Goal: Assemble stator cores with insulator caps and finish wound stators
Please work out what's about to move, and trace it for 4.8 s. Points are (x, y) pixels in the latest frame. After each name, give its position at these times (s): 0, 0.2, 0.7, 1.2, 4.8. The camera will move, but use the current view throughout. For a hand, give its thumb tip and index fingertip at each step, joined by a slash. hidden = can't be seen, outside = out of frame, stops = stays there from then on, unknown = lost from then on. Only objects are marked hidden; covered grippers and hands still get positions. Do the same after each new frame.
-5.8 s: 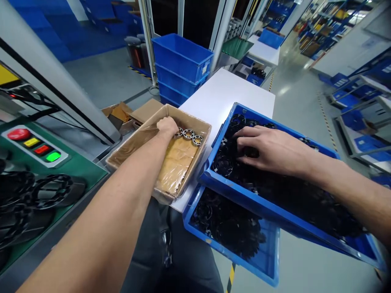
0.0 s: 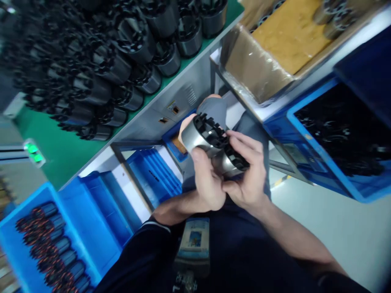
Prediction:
steel stator core: (198, 138) (213, 152) (211, 157) (243, 187) (219, 158)
steel stator core: (227, 164) (248, 159) (233, 177) (241, 161) (230, 185)
black plastic insulator cap: (211, 129) (216, 141) hidden hidden (207, 158)
black plastic insulator cap: (236, 155) (250, 147) hidden hidden hidden
left hand: (181, 137)/(219, 123) (240, 109)/(252, 110) (211, 142)/(221, 142) (232, 153)/(254, 162) (231, 183)/(229, 141)
right hand: (213, 180)/(228, 142) (217, 167)/(238, 143) (218, 190)/(230, 151) (340, 134)/(318, 129) (253, 164)/(248, 142)

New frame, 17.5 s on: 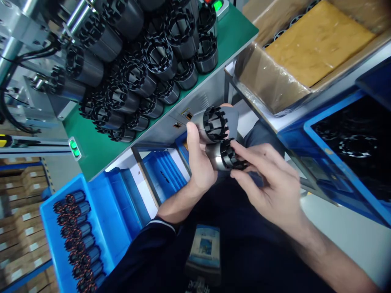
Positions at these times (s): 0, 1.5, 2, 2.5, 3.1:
steel stator core: hidden (241, 187) (240, 182) (240, 179) (242, 178)
black plastic insulator cap: (233, 155) (240, 174) hidden hidden hidden
right hand: (231, 172)/(235, 140) (227, 192)/(239, 168) (373, 185)/(361, 174) outside outside

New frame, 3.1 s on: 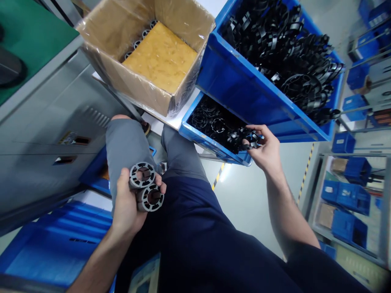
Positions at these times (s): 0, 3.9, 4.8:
steel stator core: (142, 176) (80, 175) (33, 207)
steel stator core: (151, 198) (108, 203) (93, 217)
black plastic insulator cap: (252, 138) (97, 166) (54, 198)
black plastic insulator cap: hidden (125, 197) (111, 206)
left hand: (130, 163)/(150, 174) (31, 175)/(109, 165) unknown
right hand: (245, 141)/(245, 129) (135, 200)/(113, 183) (120, 227)/(109, 190)

